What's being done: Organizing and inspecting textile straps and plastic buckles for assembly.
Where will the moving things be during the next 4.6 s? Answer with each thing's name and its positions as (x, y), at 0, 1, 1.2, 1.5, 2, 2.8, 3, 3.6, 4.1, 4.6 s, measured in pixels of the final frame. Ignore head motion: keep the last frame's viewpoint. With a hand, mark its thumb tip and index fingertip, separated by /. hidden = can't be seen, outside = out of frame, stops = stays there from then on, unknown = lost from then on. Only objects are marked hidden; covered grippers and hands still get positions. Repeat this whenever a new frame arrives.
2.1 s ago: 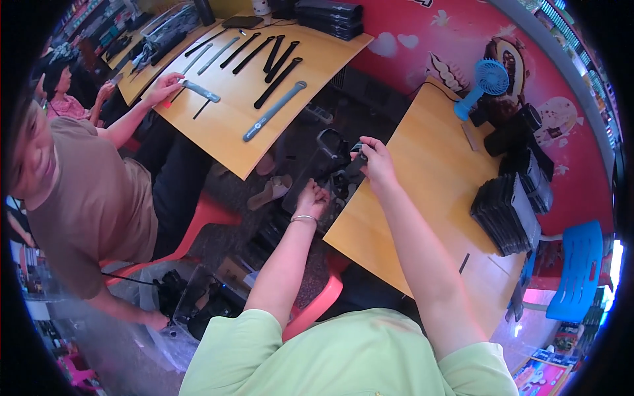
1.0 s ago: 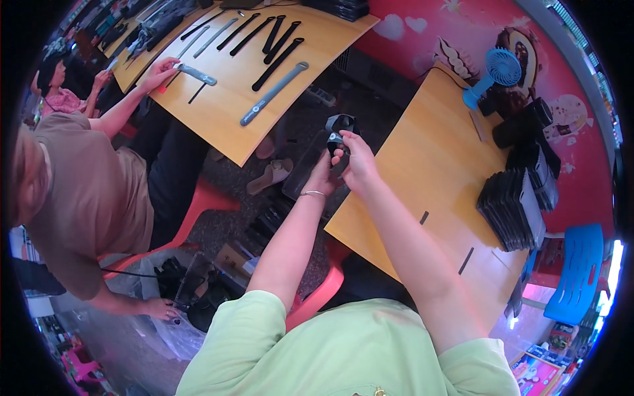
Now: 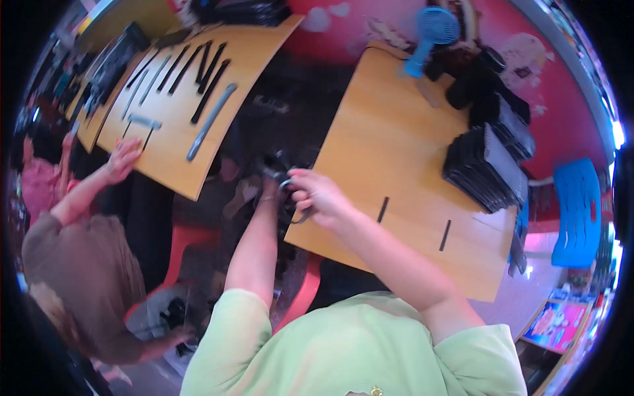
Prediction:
grey and black looped strap: (277, 168) (300, 215) (313, 216) (320, 214) (361, 228) (356, 212) (324, 173) (321, 156) (419, 118) (419, 118)
grey and black logo strap: (290, 188) (341, 213) (353, 204) (360, 200) (414, 229) (444, 265) (428, 257) (449, 265) (442, 263) (426, 270)
tangled bunch of black straps: (269, 163) (296, 173) (303, 177) hidden hidden hidden hidden hidden hidden hidden
left hand: (287, 160)/(287, 156) (281, 165)/(278, 166) (299, 164)/(291, 164) (286, 154)/(290, 152) (345, 246)/(340, 235) (346, 206)/(370, 180) (295, 162)/(304, 187) (337, 162)/(337, 181) (419, 171)/(419, 151) (429, 266)/(430, 256)
right hand: (297, 173)/(294, 169) (347, 197)/(341, 194) (359, 188)/(353, 184) (372, 181)/(364, 177) (431, 203)/(421, 200) (448, 272)/(439, 245) (436, 255)/(425, 254) (463, 250)/(451, 257) (446, 261)/(434, 259) (436, 279)/(425, 276)

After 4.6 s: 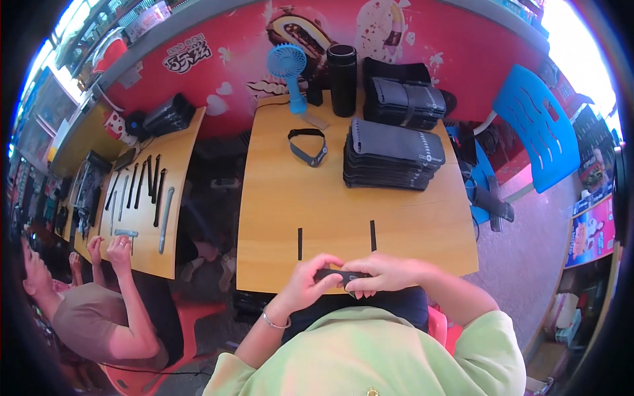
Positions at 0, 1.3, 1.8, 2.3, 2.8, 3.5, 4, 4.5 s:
grey and black logo strap: (342, 277) (351, 277) (349, 257) (352, 253) (297, 270) (341, 223) (354, 223) (349, 218)
left hand: (342, 272)/(342, 263) (247, 264)/(243, 256) (277, 258)/(271, 248) (276, 250)/(271, 240) (251, 242)/(250, 226) (315, 239)/(322, 240) (329, 236)/(334, 243) (334, 234)/(340, 243)
right hand: (351, 282)/(348, 282) (352, 266)/(354, 262) (350, 248)/(354, 243) (353, 242)/(355, 240) (303, 270)/(297, 255) (374, 235)/(369, 199) (369, 238)/(357, 234) (356, 242)/(347, 240)

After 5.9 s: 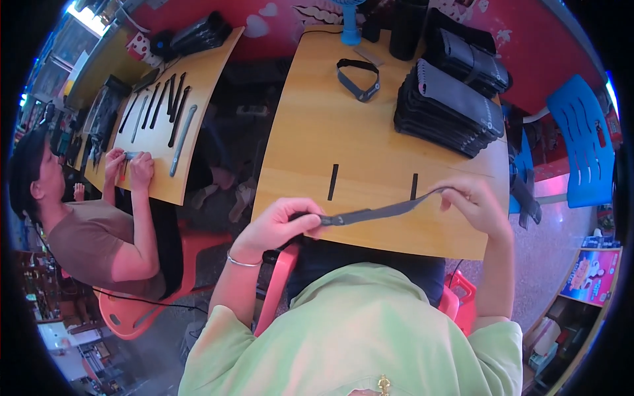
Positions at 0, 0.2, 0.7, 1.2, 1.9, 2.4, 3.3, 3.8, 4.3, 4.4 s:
grey and black logo strap: (376, 213) (382, 200) (349, 191) (334, 191) (323, 162) (339, 159) (350, 185) (353, 189) (396, 183) (395, 184)
grey and black strap half with buckle: hidden hidden hidden hidden hidden hidden hidden hidden (293, 214) (264, 199)
left hand: (323, 216)/(328, 217) (336, 222)/(343, 218) (332, 215)/(332, 204) (341, 216)/(344, 199) (335, 170)/(342, 157) (349, 177)/(355, 156) (344, 199)/(357, 178) (358, 197)/(365, 192) (290, 204)/(305, 200) (260, 195)/(274, 188)
right hand: (449, 194)/(439, 189) (453, 167)/(445, 151) (356, 218)/(357, 192) (343, 210)/(349, 184) (341, 155)/(337, 149) (357, 154)/(355, 152) (366, 168)/(366, 168) (362, 188)/(362, 179) (464, 137)/(453, 139) (470, 146)/(459, 144)

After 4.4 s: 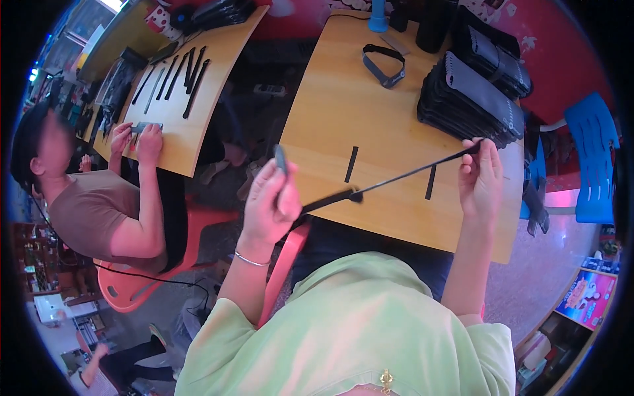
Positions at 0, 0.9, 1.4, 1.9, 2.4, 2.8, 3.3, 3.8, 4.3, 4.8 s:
grey and black logo strap: (416, 171) (413, 148) (411, 144) (420, 156) (449, 238) (454, 244) (430, 207) (430, 203) (418, 217) (406, 214)
grey and black strap half with buckle: (281, 173) (346, 201) (358, 193) (338, 191) (397, 211) (416, 217) (385, 190) (402, 201) (388, 209) (385, 212)
left hand: (277, 169)/(293, 163) (348, 197)/(358, 182) (358, 196)/(370, 182) (350, 180)/(359, 180) (392, 181)/(410, 177) (426, 230)/(433, 216) (405, 203)/(402, 199) (409, 203)/(410, 206) (393, 209)/(398, 212) (396, 214)/(403, 218)
right hand: (493, 141)/(483, 138) (415, 174)/(424, 145) (409, 164)/(402, 151) (446, 160)/(431, 161) (475, 220)/(468, 237) (492, 214)/(480, 241) (473, 195)/(465, 201) (433, 203)/(434, 199) (433, 214)/(438, 208) (421, 215)/(429, 208)

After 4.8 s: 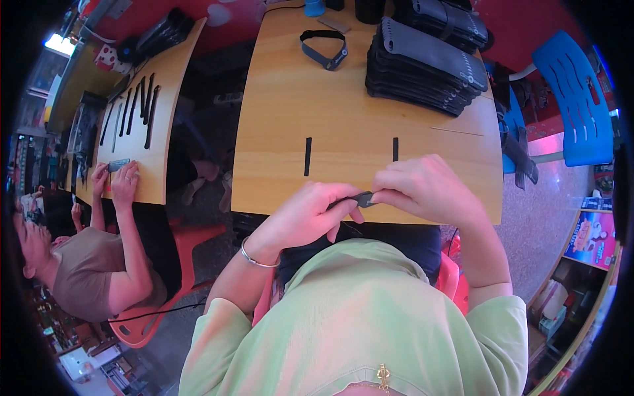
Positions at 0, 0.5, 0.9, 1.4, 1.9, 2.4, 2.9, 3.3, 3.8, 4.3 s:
grey and black logo strap: (367, 199) (369, 201) (367, 196) (366, 195) (374, 200) (369, 194) (371, 195) (372, 200) (360, 168) (353, 153)
grey and black strap half with buckle: (345, 202) (344, 202) (344, 201) (343, 199) (316, 203) (304, 196) (304, 195) (308, 198) (295, 167) (297, 155)
left hand: (355, 201)/(366, 204) (354, 202)/(371, 203) (357, 200)/(368, 203) (365, 198)/(364, 202) (312, 203)/(304, 208) (292, 191)/(289, 198) (296, 206)/(300, 189) (293, 201)/(297, 195) (276, 161)/(275, 163) (282, 148)/(272, 149)
right hand: (383, 197)/(390, 188) (384, 197)/(390, 189) (382, 191)/(389, 183) (377, 197)/(386, 191) (434, 195)/(437, 197) (442, 194)/(442, 198) (442, 193)/(441, 195) (441, 205)/(437, 195) (439, 170)/(437, 172) (424, 158)/(436, 153)

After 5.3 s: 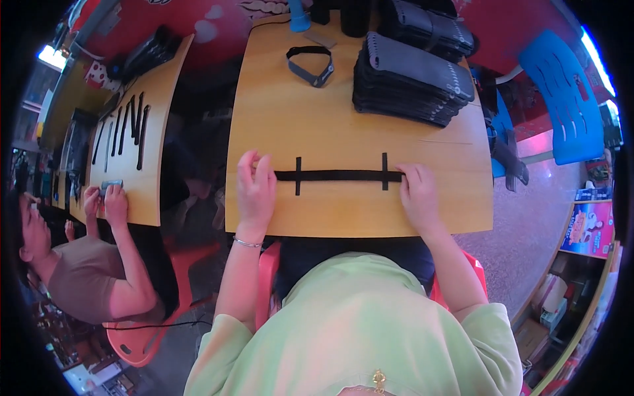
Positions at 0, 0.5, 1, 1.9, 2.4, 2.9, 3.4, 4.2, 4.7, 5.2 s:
grey and black logo strap: (343, 175) (347, 176) (347, 171) (345, 171) (345, 170) (352, 166) (351, 162) (341, 169) (343, 173) (348, 173)
grey and black strap half with buckle: (289, 176) (298, 150) (293, 175) (294, 174) (297, 173) (313, 141) (326, 129) (286, 168) (286, 175) (293, 174)
left hand: (275, 168)/(271, 155) (310, 183)/(312, 169) (313, 196)/(311, 166) (310, 211)/(290, 161) (317, 203)/(292, 149) (326, 196)/(317, 155) (323, 147)/(321, 118) (266, 161)/(266, 156) (258, 168)/(250, 162) (275, 150)/(268, 134)
right hand: (408, 178)/(404, 167) (403, 179)/(398, 172) (410, 174)/(409, 166) (386, 203)/(393, 164) (386, 202)/(395, 162) (380, 205)/(387, 167) (373, 193)/(375, 160) (417, 177)/(414, 171) (410, 180)/(410, 169) (406, 178)/(406, 172)

